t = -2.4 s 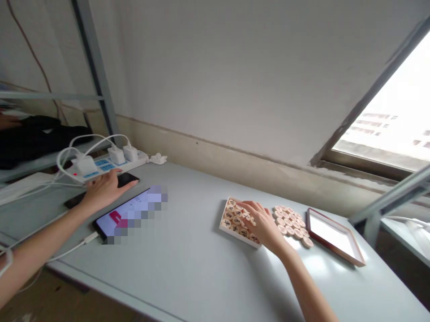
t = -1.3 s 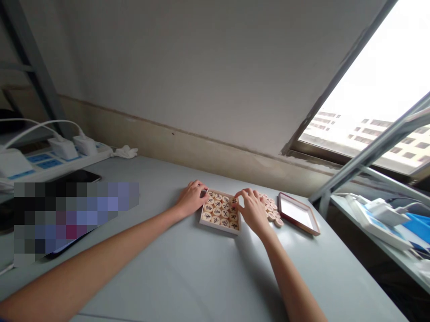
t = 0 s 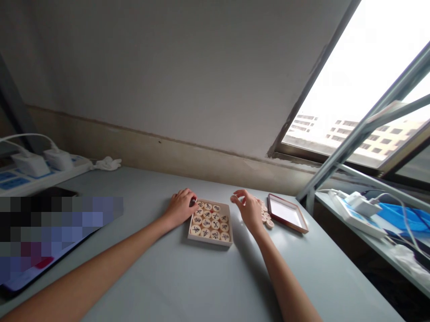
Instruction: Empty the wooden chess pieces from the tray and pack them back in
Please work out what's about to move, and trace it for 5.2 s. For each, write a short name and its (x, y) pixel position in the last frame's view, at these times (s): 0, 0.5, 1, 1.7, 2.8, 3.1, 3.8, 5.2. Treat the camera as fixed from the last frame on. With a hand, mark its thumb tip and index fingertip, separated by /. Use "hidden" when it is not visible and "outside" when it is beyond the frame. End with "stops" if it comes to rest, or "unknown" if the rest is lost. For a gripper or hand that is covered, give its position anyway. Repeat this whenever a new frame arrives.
round wooden chess piece: (224, 220) (224, 220) (224, 220) (231, 203) hidden hidden hidden hidden
round wooden chess piece: (224, 228) (224, 228) (224, 228) (224, 228) (220, 215) (236, 214) hidden hidden
round wooden chess piece: (225, 237) (225, 237) (225, 237) (225, 237) (225, 237) (225, 237) (217, 233) (241, 220)
right hand: (231, 197)/(232, 197) (236, 201)/(235, 202) (222, 212)/(220, 208) (233, 203)/(231, 202) (224, 214)/(223, 211) (240, 210)/(239, 210) (223, 232)/(218, 230) (241, 218)/(240, 213)

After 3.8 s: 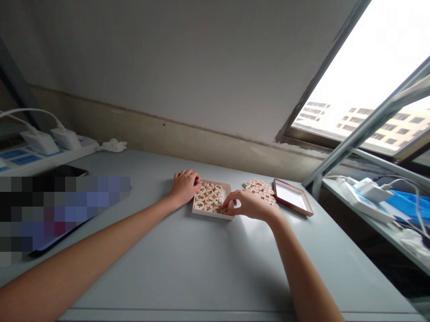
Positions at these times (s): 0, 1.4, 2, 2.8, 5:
round wooden chess piece: (224, 210) (248, 200) hidden hidden hidden
round wooden chess piece: (219, 188) (219, 188) (219, 188) (235, 180) hidden
right hand: (229, 212)/(224, 210) (246, 200)/(246, 196) (229, 193)/(224, 186) (235, 182)/(234, 178) unknown

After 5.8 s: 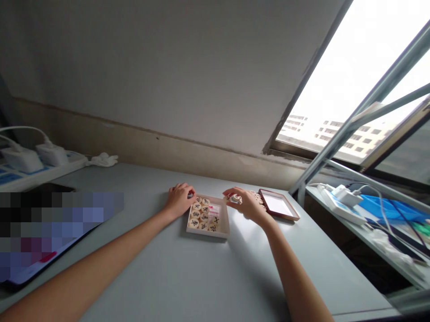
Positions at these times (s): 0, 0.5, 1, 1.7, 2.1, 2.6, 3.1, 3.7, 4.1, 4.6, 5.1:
round wooden chess piece: (215, 220) (215, 220) (226, 202) hidden hidden hidden hidden hidden hidden hidden hidden
round wooden chess piece: (212, 228) (212, 228) (212, 228) (213, 227) (228, 212) (242, 212) hidden hidden hidden hidden hidden
round wooden chess piece: (205, 202) (205, 202) (205, 202) (205, 202) (205, 202) (205, 202) (207, 206) (220, 203) (256, 224) (260, 221) hidden
right hand: (227, 203)/(223, 200) (230, 204)/(225, 201) (226, 208)/(223, 202) (222, 227)/(212, 220) (230, 218)/(225, 211) (244, 216)/(242, 215) (212, 216)/(204, 207) (222, 207)/(222, 202) (257, 225)/(255, 224) (261, 221)/(260, 222) (244, 220)/(243, 218)

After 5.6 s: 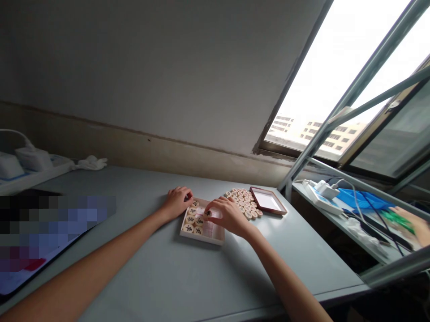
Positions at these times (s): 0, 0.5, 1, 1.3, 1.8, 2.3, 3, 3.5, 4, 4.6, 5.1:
round wooden chess piece: (208, 213) (245, 219) (246, 217) hidden hidden hidden hidden hidden hidden hidden hidden
round wooden chess piece: (200, 221) (200, 221) (200, 221) (200, 221) (208, 204) (224, 199) hidden hidden hidden hidden hidden
round wooden chess piece: (198, 230) (198, 230) (198, 230) (198, 230) (198, 230) (198, 230) (198, 230) (193, 230) (221, 201) hidden hidden
round wooden chess piece: (196, 204) (196, 204) (196, 204) (196, 204) (196, 204) (196, 204) (196, 204) (196, 204) (196, 204) (196, 204) (202, 213)
right hand: (207, 217)/(208, 212) (246, 220)/(247, 216) (247, 217)/(247, 219) (233, 215)/(230, 213) (207, 211)/(205, 206) (223, 197)/(223, 197) (206, 212)/(201, 205) (201, 236)/(191, 231) (221, 201)/(219, 200) (211, 207)/(204, 198) (201, 215)/(196, 212)

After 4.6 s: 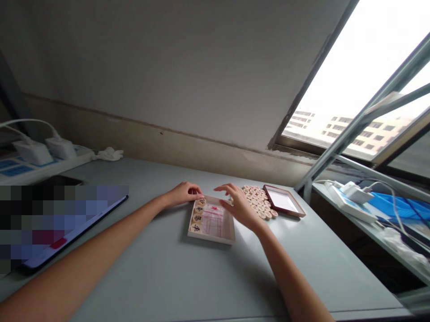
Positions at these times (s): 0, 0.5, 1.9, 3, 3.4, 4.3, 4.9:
round wooden chess piece: (201, 203) (211, 207) (234, 205) hidden hidden hidden hidden
round wooden chess piece: (199, 210) (199, 210) (199, 210) (244, 213) (244, 214) hidden hidden
round wooden chess piece: (198, 219) (198, 219) (198, 219) (198, 219) (198, 219) (228, 209) (250, 220)
right hand: (221, 202)/(214, 193) (211, 209)/(206, 206) (233, 205)/(230, 205) (247, 213)/(242, 213) (246, 215)/(242, 211) (227, 216)/(224, 211) (253, 225)/(254, 226)

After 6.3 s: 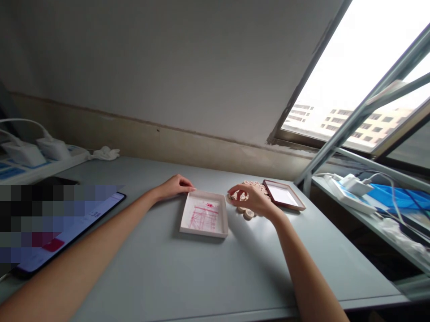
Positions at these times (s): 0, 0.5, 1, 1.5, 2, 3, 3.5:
folded paper chessboard with red lines: (204, 218) (204, 218) (204, 218) (229, 211) (261, 258) (203, 210) (205, 210)
round wooden chess piece: (230, 197) (235, 205) hidden hidden hidden hidden hidden
left hand: (197, 190)/(195, 193) (197, 190)/(195, 193) (196, 190)/(195, 193) (196, 187)/(195, 192) (192, 176)/(191, 183) (210, 197)/(199, 199) (205, 203)/(196, 202)
right hand: (230, 200)/(229, 196) (236, 207)/(231, 204) (218, 203)/(213, 197) (232, 213)/(238, 215) (270, 243)/(266, 226) (216, 202)/(213, 202) (214, 203)/(215, 199)

